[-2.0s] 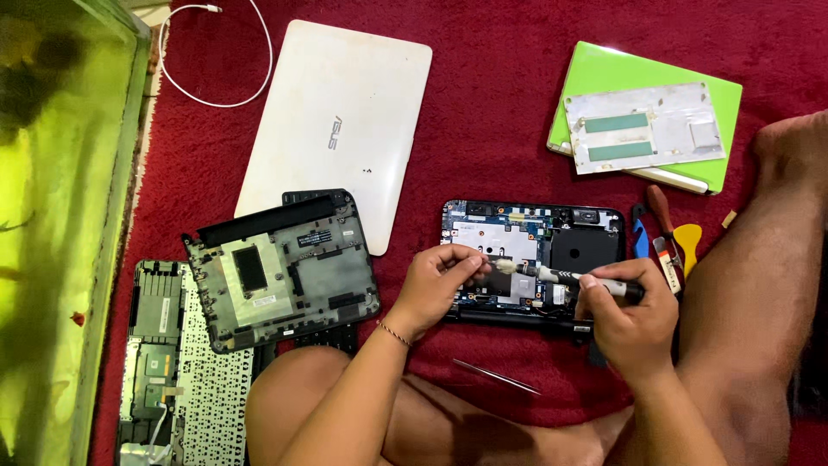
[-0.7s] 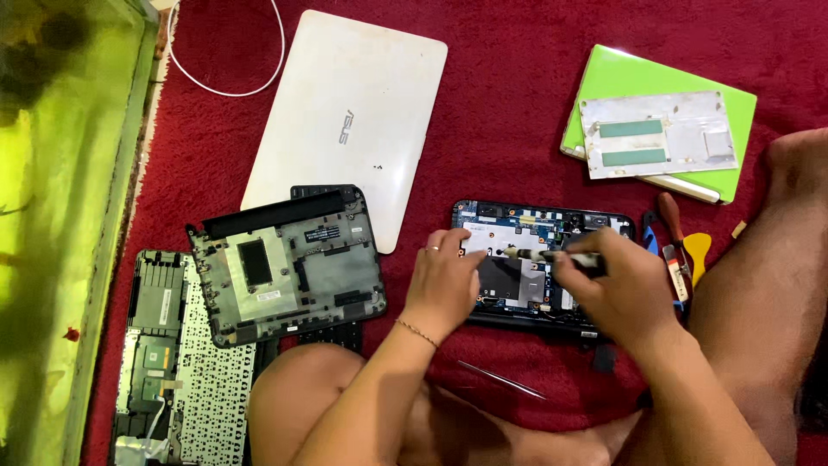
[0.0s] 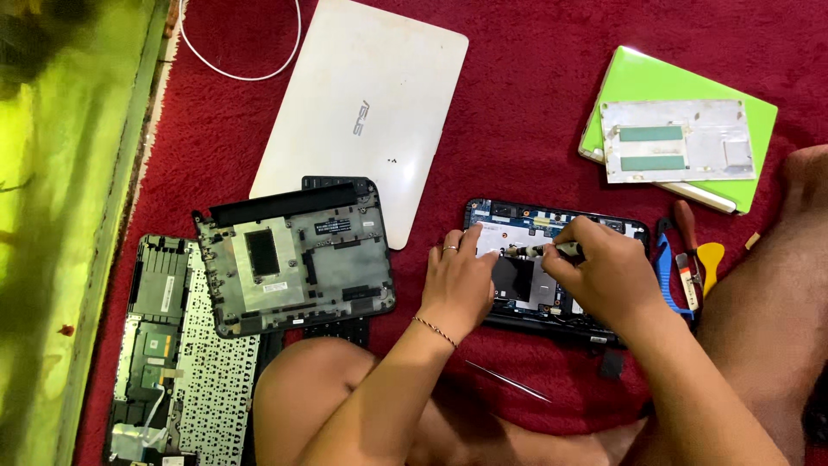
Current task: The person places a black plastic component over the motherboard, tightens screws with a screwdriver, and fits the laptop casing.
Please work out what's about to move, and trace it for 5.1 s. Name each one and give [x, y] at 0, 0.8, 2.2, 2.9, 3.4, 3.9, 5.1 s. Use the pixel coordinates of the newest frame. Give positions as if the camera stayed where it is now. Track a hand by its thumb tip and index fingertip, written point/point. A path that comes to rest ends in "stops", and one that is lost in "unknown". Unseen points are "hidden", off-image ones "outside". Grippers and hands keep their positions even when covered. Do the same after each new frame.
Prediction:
black and white precision screwdriver: [556, 250] [528, 246] [520, 243] [519, 246] [516, 247] [511, 247] [509, 247]
left hand: [485, 279]/[494, 261] [486, 285]/[493, 262] [481, 279]/[491, 260] [487, 275]/[483, 275] [523, 359]/[516, 353] [532, 362]/[532, 362] [542, 360]/[527, 352]
right hand: [553, 248]/[561, 242] [529, 253]/[536, 242] [525, 244]/[542, 223] [520, 259]/[535, 218] [530, 244]/[534, 223] [526, 248]/[536, 228] [516, 245]/[525, 224]

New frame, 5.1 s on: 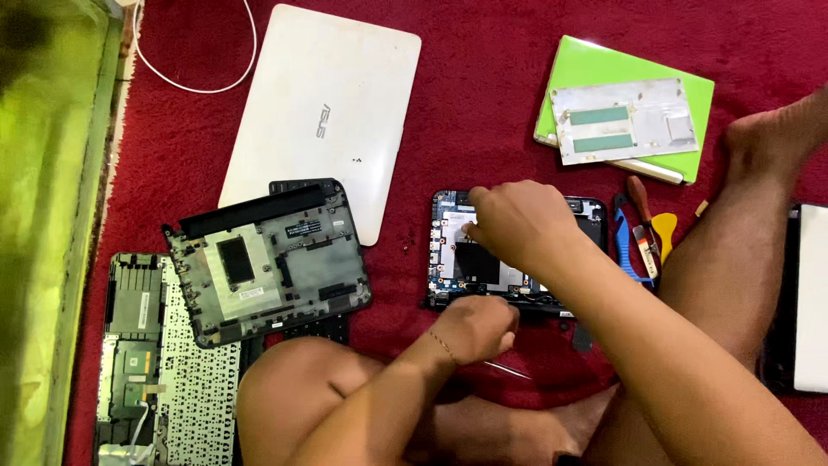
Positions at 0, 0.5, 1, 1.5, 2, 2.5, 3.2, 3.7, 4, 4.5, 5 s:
black and white precision screwdriver: [471, 229] [575, 265] [573, 273] [574, 274] [577, 275] [547, 235] [535, 234] [524, 235] [510, 230] [511, 230] [504, 232]
left hand: [515, 336]/[502, 331] [491, 276]/[486, 272] [485, 267]/[479, 263] [486, 269]/[479, 264] [488, 274]/[483, 265] [489, 300]/[496, 278] [490, 304]/[496, 282] [489, 301]/[496, 280] [490, 301]/[495, 281] [488, 301]/[494, 281] [496, 305]/[503, 279]
right hand: [476, 227]/[484, 206] [571, 262]/[591, 261] [577, 271]/[599, 271] [577, 270]/[600, 274] [582, 273]/[604, 270] [542, 237]/[556, 227] [531, 237]/[543, 226] [521, 248]/[532, 225] [508, 227]/[523, 212] [516, 236]/[526, 211] [514, 222]/[535, 219]

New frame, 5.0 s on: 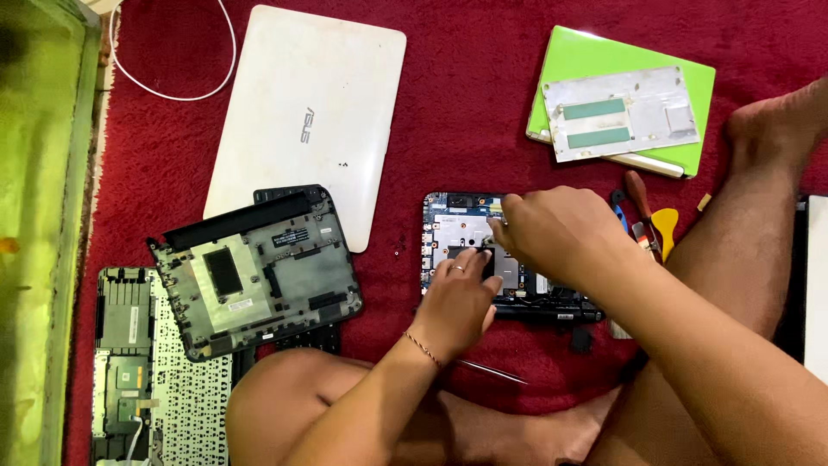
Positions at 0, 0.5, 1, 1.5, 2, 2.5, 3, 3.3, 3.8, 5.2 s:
black and white precision screwdriver: [494, 236] [500, 232] [500, 233] [495, 228] [493, 233] [574, 260] [562, 269] [563, 270] [561, 269] [549, 240]
left hand: [491, 310]/[497, 283] [482, 340]/[475, 344] [491, 336]/[485, 343] [496, 316]/[489, 316] [469, 272]/[478, 260] [469, 254]/[479, 253] [468, 252]/[476, 256] [469, 253]/[476, 256] [467, 252]/[477, 259] [475, 300]/[470, 275]
right hand: [504, 226]/[526, 221] [492, 232]/[512, 217] [497, 226]/[513, 211] [502, 228]/[523, 219] [499, 235]/[510, 219] [582, 260]/[600, 258] [565, 271]/[588, 269] [566, 271]/[587, 269] [566, 272]/[588, 269] [543, 239]/[562, 237]

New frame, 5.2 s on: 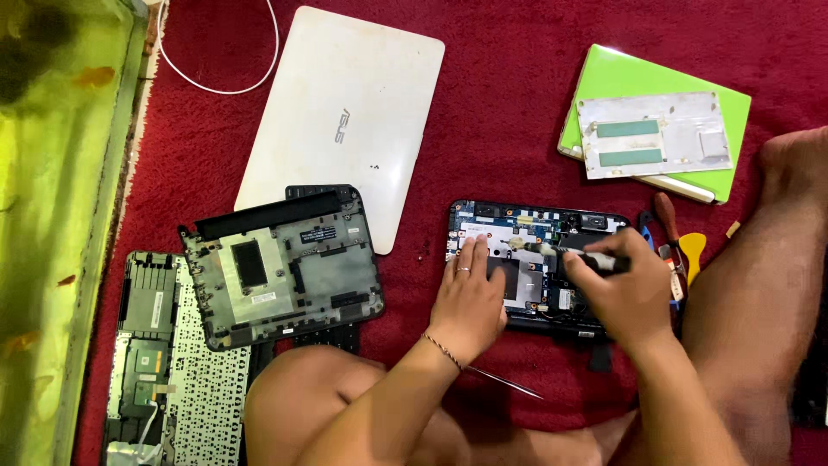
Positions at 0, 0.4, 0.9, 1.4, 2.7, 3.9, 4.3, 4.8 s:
black and white precision screwdriver: [577, 256] [544, 231] [513, 225] [497, 223] [463, 211] [455, 213] [468, 220] [569, 226]
left hand: [496, 311]/[493, 285] [500, 306]/[495, 276] [500, 308]/[496, 276] [500, 310]/[499, 275] [499, 309]/[496, 279] [498, 311]/[502, 284] [522, 358]/[524, 364] [534, 359]/[532, 361]
right hand: [572, 254]/[591, 254] [541, 237]/[554, 223] [506, 231]/[520, 217] [496, 228]/[507, 213] [463, 210]/[486, 202] [463, 209]/[477, 200] [472, 222]/[486, 202] [568, 223]/[593, 221]

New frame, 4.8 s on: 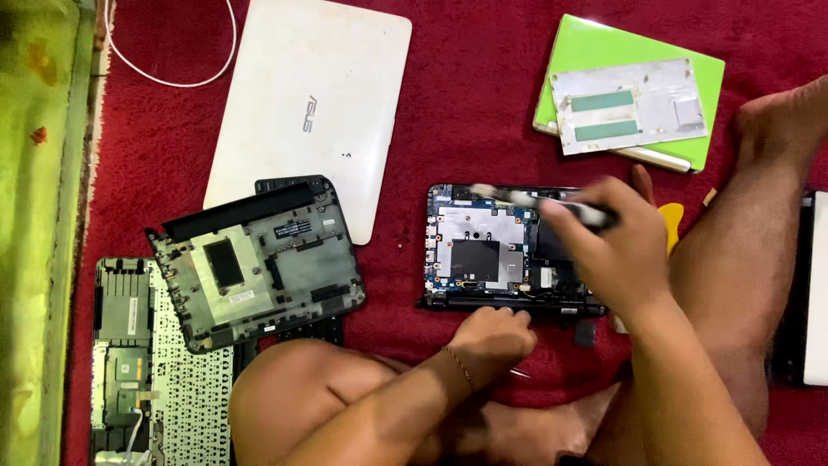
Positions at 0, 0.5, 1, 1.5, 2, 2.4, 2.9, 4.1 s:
black and white precision screwdriver: [543, 203] [596, 265] [589, 272] [590, 272] [590, 274] [593, 270] [577, 219] [548, 205]
left hand: [520, 338]/[518, 340] [503, 270]/[504, 276] [492, 258]/[496, 262] [493, 259]/[495, 261] [496, 262]/[495, 268] [499, 261]/[504, 259] [509, 309]/[511, 262] [504, 306]/[510, 263]
right hand: [542, 201]/[567, 197] [603, 264]/[624, 265] [595, 273]/[616, 272] [596, 272]/[618, 270] [593, 276]/[619, 275] [600, 268]/[621, 267] [576, 223]/[596, 215] [546, 203]/[568, 189]

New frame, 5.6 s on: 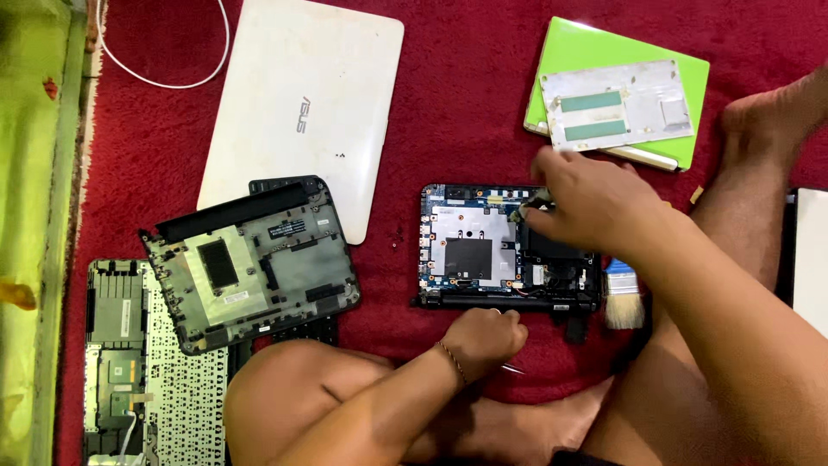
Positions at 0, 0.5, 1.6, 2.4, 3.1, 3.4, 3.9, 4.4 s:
black and white precision screwdriver: [533, 205] [533, 203] [535, 206] [569, 252] [570, 254] [571, 255] [571, 258] [531, 273]
left hand: [506, 341]/[504, 339] [514, 362]/[505, 353] [509, 317]/[516, 318] [478, 254]/[477, 252] [476, 254]/[476, 251] [479, 257]/[477, 253] [480, 265]/[481, 260] [449, 260]/[450, 219]
right hand: [526, 211]/[544, 185] [538, 200]/[563, 178] [535, 209]/[547, 197] [574, 250]/[596, 251] [574, 253]/[597, 251] [577, 254]/[600, 249] [577, 258]/[600, 253] [527, 281]/[545, 269]

